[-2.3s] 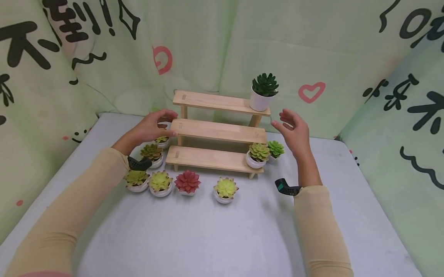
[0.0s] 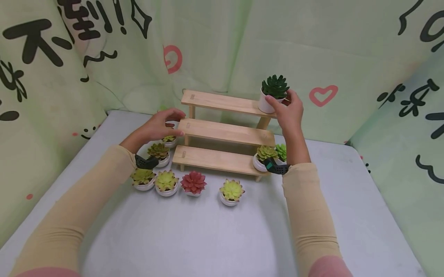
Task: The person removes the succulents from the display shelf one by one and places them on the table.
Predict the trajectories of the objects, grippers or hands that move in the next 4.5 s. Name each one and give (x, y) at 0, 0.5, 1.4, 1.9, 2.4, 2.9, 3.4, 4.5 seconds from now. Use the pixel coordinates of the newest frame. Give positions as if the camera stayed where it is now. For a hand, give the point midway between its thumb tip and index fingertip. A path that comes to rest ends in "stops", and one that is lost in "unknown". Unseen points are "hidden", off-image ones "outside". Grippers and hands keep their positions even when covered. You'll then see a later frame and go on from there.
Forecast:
dark green succulent in tall white pot: (272, 95) (280, 97) (290, 111) (293, 125) (294, 137) (295, 149) (295, 158) (286, 176)
right hand: (278, 92) (286, 95) (296, 111) (300, 123) (302, 135) (304, 147) (304, 156) (295, 174)

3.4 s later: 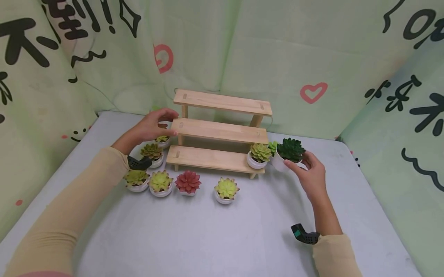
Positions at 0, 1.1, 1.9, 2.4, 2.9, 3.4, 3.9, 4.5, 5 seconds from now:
dark green succulent in tall white pot: (287, 155) (279, 173) stops
right hand: (295, 153) (288, 170) (288, 164) (283, 156) (276, 151) (269, 152) (265, 154) stops

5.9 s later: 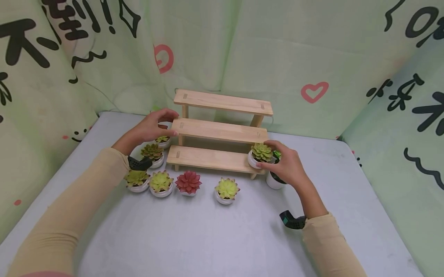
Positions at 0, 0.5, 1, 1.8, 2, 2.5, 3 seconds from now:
olive green succulent in small white pot: (260, 155) (270, 151) (286, 146) (302, 151) (303, 153) (302, 158) (298, 164)
right hand: (266, 153) (276, 149) (291, 144) (306, 147) (308, 149) (306, 156) (305, 162)

